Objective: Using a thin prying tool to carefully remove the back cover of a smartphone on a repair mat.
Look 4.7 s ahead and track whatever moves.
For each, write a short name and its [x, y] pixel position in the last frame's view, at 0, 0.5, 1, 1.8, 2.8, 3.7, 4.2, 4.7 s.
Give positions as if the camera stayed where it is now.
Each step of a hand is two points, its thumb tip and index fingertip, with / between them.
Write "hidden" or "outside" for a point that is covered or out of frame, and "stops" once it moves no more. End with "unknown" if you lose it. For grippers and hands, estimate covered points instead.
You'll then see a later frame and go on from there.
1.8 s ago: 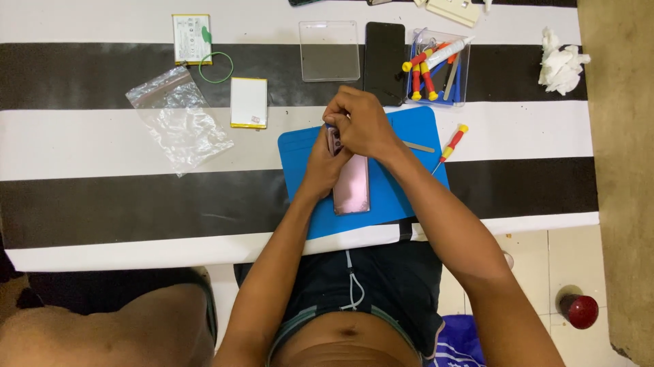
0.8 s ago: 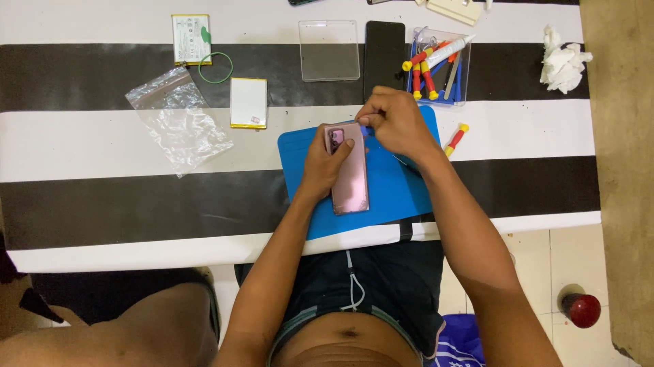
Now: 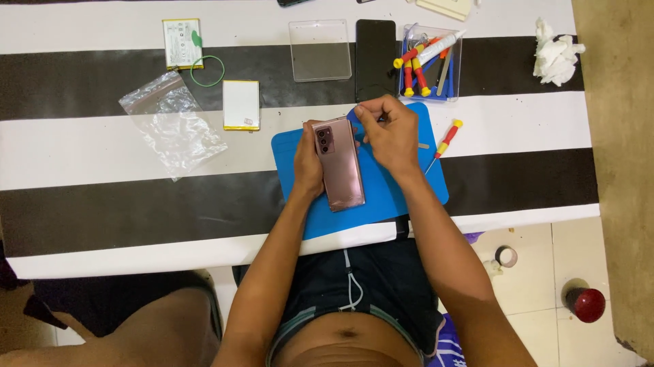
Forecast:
pink smartphone body: [339, 164] [337, 162] [337, 162] [341, 152] [332, 156] [334, 155] [336, 157] [331, 150]
pink phone back cover with black inside: [339, 164] [337, 162] [336, 161] [328, 161] [294, 163] [299, 166] stops
blue plastic prying pick: [354, 116] [351, 130] [358, 166] hidden [296, 194] [401, 154] stops
small black screwdriver: [403, 163] [403, 163] [403, 163] [403, 163] [403, 163] [409, 164] [380, 163] [339, 165]
left hand: [303, 119]/[339, 131] [299, 123]/[327, 132] [300, 120]/[333, 124] [296, 126]/[324, 114] [276, 118]/[328, 102] stops
right hand: [359, 108]/[360, 104] [354, 130]/[354, 126] [361, 165]/[360, 162] [353, 179]/[348, 172] [294, 206]/[295, 186] [413, 172]/[415, 166] [379, 163]/[378, 160] [328, 153]/[326, 152]

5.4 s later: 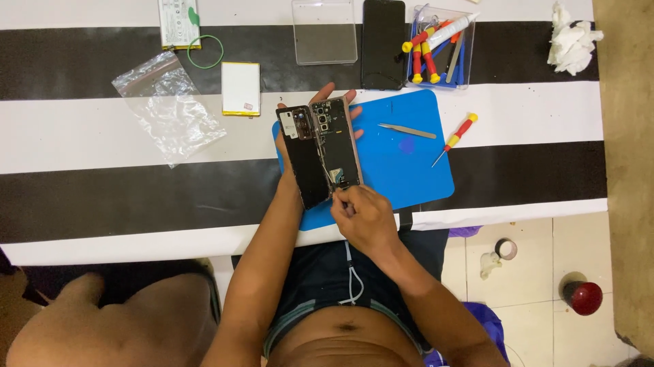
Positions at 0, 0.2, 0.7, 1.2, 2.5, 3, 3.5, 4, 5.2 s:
small black screwdriver: [344, 203] [345, 213] [351, 210] [350, 205] [335, 174] [334, 172] [335, 189] [342, 207] [344, 234]
left hand: [277, 102]/[332, 84] [276, 103]/[331, 84] [272, 103]/[333, 84] [286, 101]/[333, 81] [293, 98]/[335, 81] [288, 99]/[335, 82] [271, 106]/[335, 83] [278, 105]/[336, 84] [292, 102]/[333, 84]
right hand: [336, 195]/[337, 201] [342, 208]/[342, 213] [353, 219]/[353, 221] [341, 195]/[341, 197] [330, 171]/[331, 174] [330, 170]/[332, 174] [330, 184]/[330, 186] [336, 201]/[337, 202] [337, 226]/[338, 228]

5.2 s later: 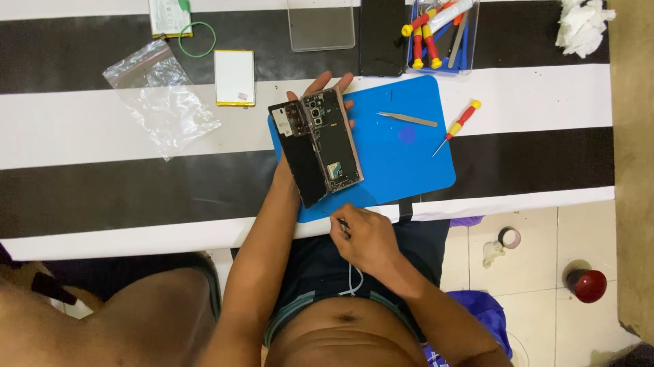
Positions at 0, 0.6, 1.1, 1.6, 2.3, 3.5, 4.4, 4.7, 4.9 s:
small black screwdriver: [343, 226] [348, 205] [372, 199] [370, 199] [360, 201] [384, 162] stops
tiny metal phone bracket: hidden hidden hidden hidden hidden hidden [348, 203] [380, 172] [399, 153]
right hand: [336, 219]/[337, 220] [342, 197]/[343, 200] [364, 196]/[367, 194] [363, 198]/[365, 195] [353, 200]/[355, 197] [331, 193]/[334, 189] [350, 207]/[352, 204] [400, 172]/[396, 168] [408, 157]/[409, 154]

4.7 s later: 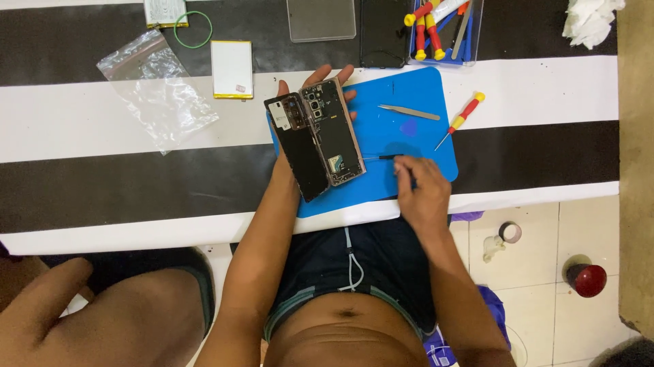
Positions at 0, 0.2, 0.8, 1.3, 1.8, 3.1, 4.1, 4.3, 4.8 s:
pink phone back cover with black inside: [297, 147] [297, 145] [294, 142] [291, 139] [270, 157] [335, 150] [345, 156] [346, 160] [350, 161]
tiny metal phone bracket: [378, 167] [398, 147] [373, 149] [373, 149] [373, 149] hidden hidden hidden hidden
left hand: [279, 82]/[330, 67] [277, 83]/[331, 65] [280, 81]/[329, 65] [287, 85]/[328, 68] [288, 84]/[329, 68] [349, 128]/[326, 124] [350, 138]/[335, 143] [354, 136]/[339, 140] [357, 139]/[341, 144]
right hand: [399, 166]/[395, 162] [407, 151]/[408, 148] [285, 192]/[307, 184] [296, 178]/[304, 193] [289, 191]/[309, 204] [374, 143]/[367, 138] [379, 107]/[374, 112] [362, 114]/[366, 121] [384, 111]/[381, 127]

